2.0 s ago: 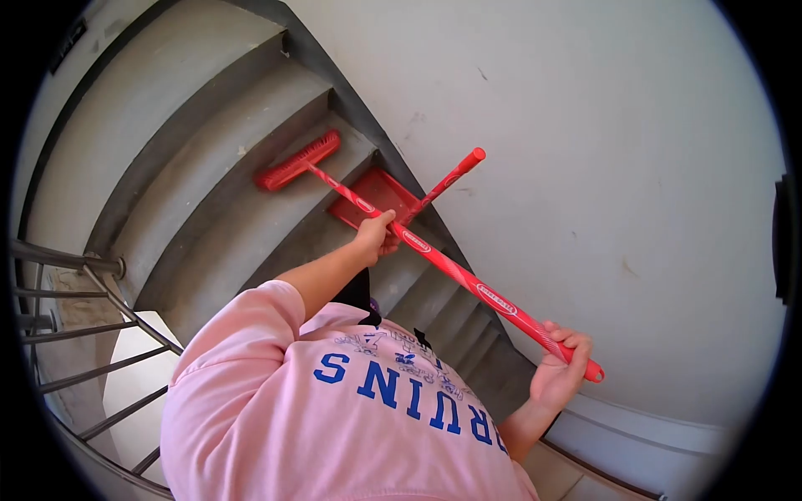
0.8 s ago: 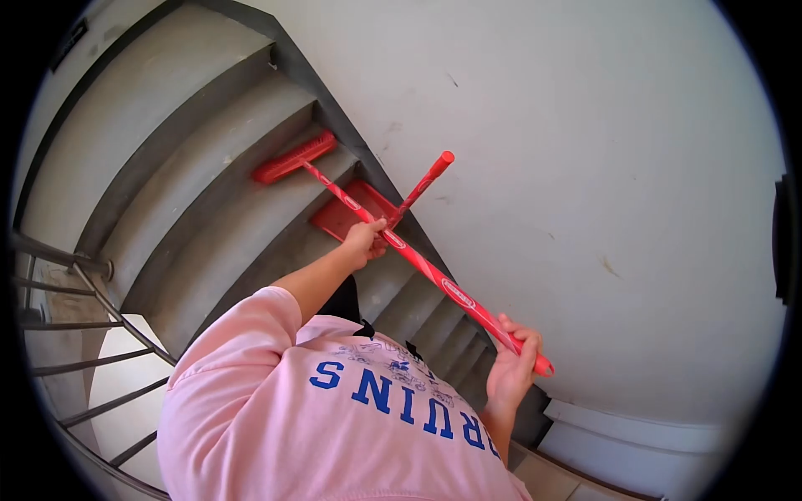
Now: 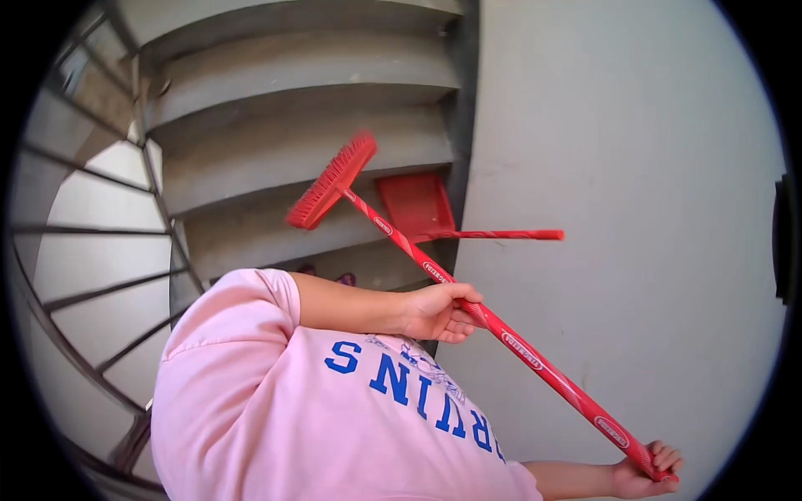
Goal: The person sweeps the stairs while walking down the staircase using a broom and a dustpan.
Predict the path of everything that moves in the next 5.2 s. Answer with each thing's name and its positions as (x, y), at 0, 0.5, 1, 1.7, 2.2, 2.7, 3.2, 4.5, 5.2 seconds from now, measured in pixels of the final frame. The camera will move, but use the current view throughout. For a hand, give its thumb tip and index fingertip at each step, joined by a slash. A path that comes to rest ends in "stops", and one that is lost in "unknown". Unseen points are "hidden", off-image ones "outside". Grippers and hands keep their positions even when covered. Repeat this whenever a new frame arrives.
red long-handled broom: (439, 273) (182, 273) (194, 258) (302, 273) (342, 284) (290, 278) (407, 306) (350, 274) (335, 254)
red dustpan with upright handle: (417, 208) (417, 208) (417, 208) (417, 208) (417, 208) (417, 208) (417, 208) (446, 218) (463, 288)
left hand: (477, 296)/(482, 313) (231, 257)/(246, 268) (223, 242)/(230, 249) (337, 260)/(345, 275) (380, 272)/(385, 289) (299, 259)/(306, 271) (394, 281)/(398, 289) (352, 257)/(375, 262) (337, 245)/(358, 252)

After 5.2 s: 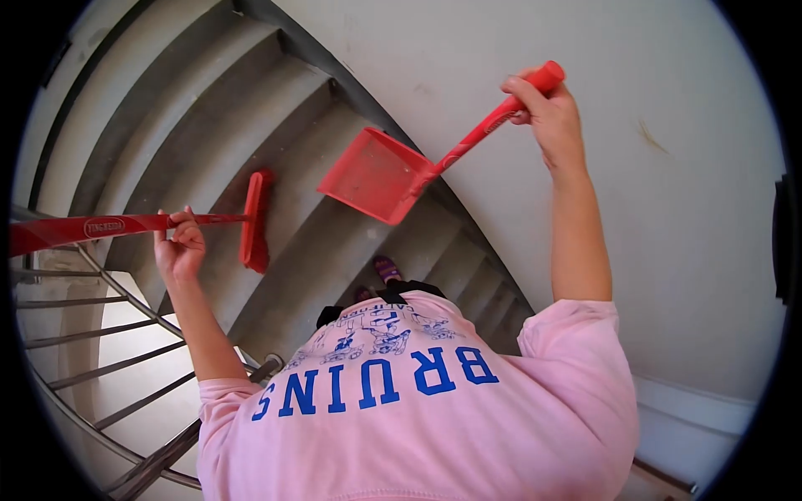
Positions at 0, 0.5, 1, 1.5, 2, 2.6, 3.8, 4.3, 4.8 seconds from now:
red long-handled broom: (160, 222) (164, 220) (167, 223) (165, 224) (165, 219) (165, 233) (441, 204) (442, 147) (427, 160)
red dustpan with upright handle: (380, 177) (448, 256) (449, 244) (438, 234) stops
left hand: (159, 213)/(182, 207) (158, 212)/(184, 204) (162, 212)/(188, 206) (161, 213)/(189, 206) (162, 211)/(187, 208) (157, 241)/(164, 242) (447, 190)/(447, 201) (431, 140)/(433, 152) (424, 156)/(425, 165)
right hand: (514, 78)/(518, 83) (556, 212)/(559, 212) (510, 231)/(515, 228) (503, 227)/(507, 221) (518, 240)/(526, 235) (517, 208)/(524, 206) (704, 269)/(686, 227) (683, 242)/(664, 232) (615, 252)/(603, 245)

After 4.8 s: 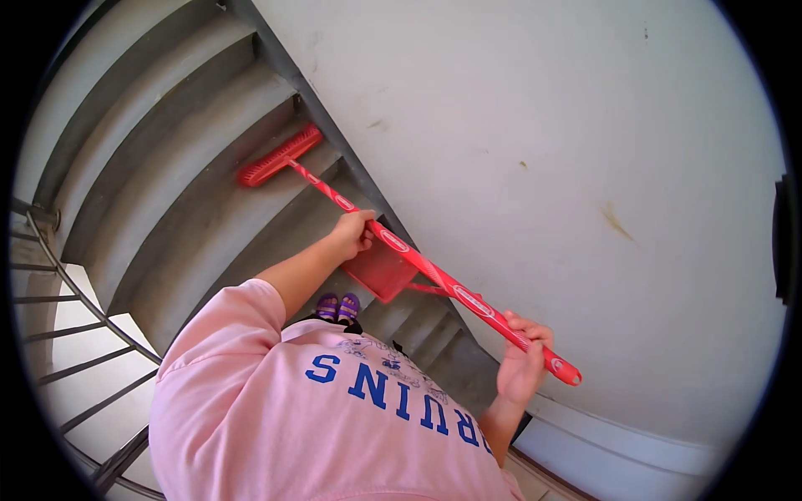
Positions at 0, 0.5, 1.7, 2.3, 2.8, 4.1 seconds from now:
red long-handled broom: (373, 227) (395, 253) (253, 373) (310, 357) (380, 347) (431, 292)
left hand: (373, 211)/(373, 221) (416, 248)/(415, 256) (249, 345)/(261, 348) (308, 324)/(323, 331) (385, 311)/(397, 324) (419, 267)/(421, 280)
right hand: (539, 343)/(530, 334) (645, 396)/(629, 382) (341, 309)/(326, 307) (482, 340)/(475, 325) (580, 373)/(581, 354) (552, 342)/(551, 333)

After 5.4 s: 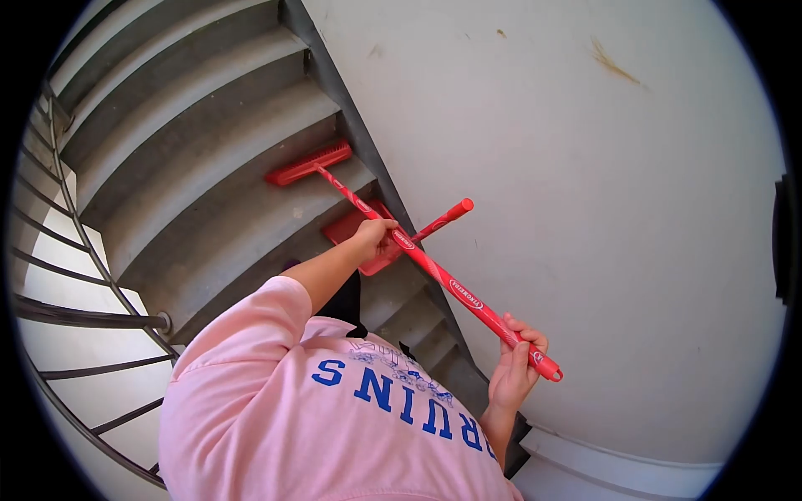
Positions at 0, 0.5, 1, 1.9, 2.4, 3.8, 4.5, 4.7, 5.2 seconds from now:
red long-handled broom: (393, 230) (410, 264) (319, 330) (168, 373) (204, 365) (307, 368) (326, 356) (325, 386) (305, 321)
red dustpan with upright handle: (361, 235) (361, 235) (361, 235) (361, 235) (361, 235) (361, 235) (361, 235) (387, 239) (395, 244)
left hand: (397, 220)/(396, 227) (420, 251)/(415, 260) (367, 317)/(367, 326) (195, 348)/(200, 357) (237, 336)/(242, 345) (320, 337)/(296, 324) (342, 333)/(341, 340) (335, 359)/(336, 365) (327, 299)/(326, 305)
right hand: (527, 344)/(525, 334) (578, 405)/(575, 390) unknown

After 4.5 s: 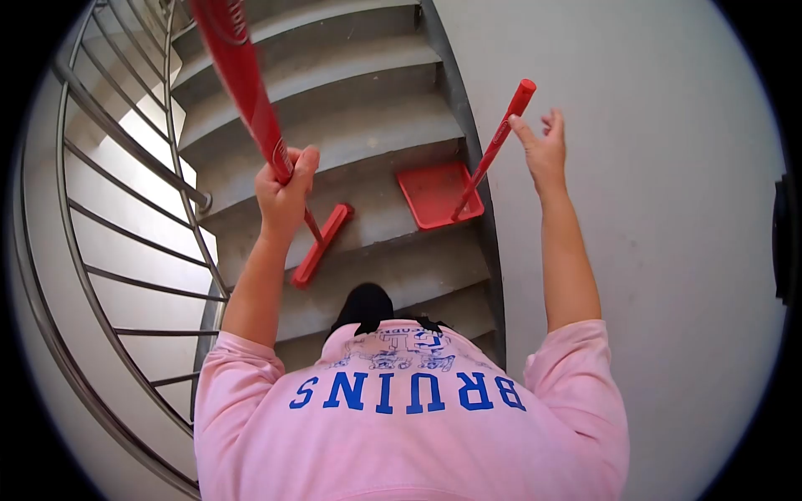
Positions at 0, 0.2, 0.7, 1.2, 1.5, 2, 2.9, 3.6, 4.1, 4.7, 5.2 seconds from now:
red long-handled broom: (283, 168) (255, 171) (292, 149) (312, 162) (316, 164) (317, 175) (425, 156) (519, 164) (483, 212) (481, 227) (494, 214)
red dustpan with upright handle: (441, 197) (441, 196) (446, 203) (453, 273) (456, 269) (460, 260) (460, 259) (457, 248) stops
left hand: (310, 151)/(308, 165) (279, 146)/(279, 160) (323, 138)/(320, 149) (334, 143)/(326, 160) (338, 147)/(330, 163) (343, 158)/(337, 174) (459, 150)/(437, 169) (537, 177)/(522, 166) (472, 228)/(479, 222) (479, 256)/(485, 248) (491, 242)/(499, 235)
right hand: (514, 119)/(553, 111) (500, 119)/(514, 119) (528, 151)/(530, 161) (552, 241)/(557, 246) (536, 251)/(539, 254) (526, 252)/(531, 254) (529, 267)/(536, 262) (596, 278)/(627, 256) (644, 305)/(637, 284) (668, 347)/(662, 324) (692, 349)/(688, 322)

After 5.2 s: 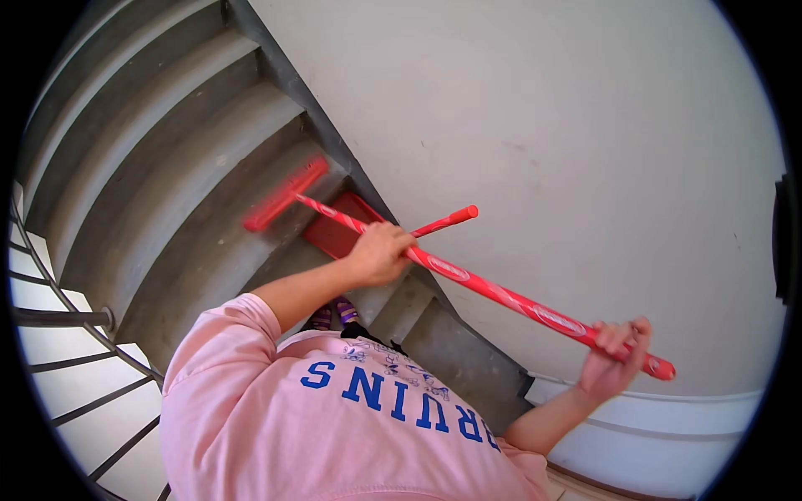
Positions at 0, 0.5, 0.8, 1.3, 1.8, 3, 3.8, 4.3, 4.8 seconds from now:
red long-handled broom: (409, 250) (388, 230) (403, 253) (422, 285) (385, 215) (460, 307) (361, 395) (303, 402) (354, 387)
left hand: (406, 258)/(412, 248) (377, 235)/(381, 229) (392, 258)/(398, 251) (415, 288)/(421, 282) (376, 221)/(381, 217) (461, 305)/(461, 302) (361, 376)/(359, 373) (298, 376)/(297, 372) (356, 367)/(355, 364)
right hand: (643, 342)/(636, 322) (546, 312)/(542, 302) (570, 346)/(565, 334) (605, 392)/(599, 379) (542, 297)/(536, 286) (603, 348)/(597, 340) (512, 358)/(496, 354) (399, 376)/(385, 374) (493, 381)/(483, 370)

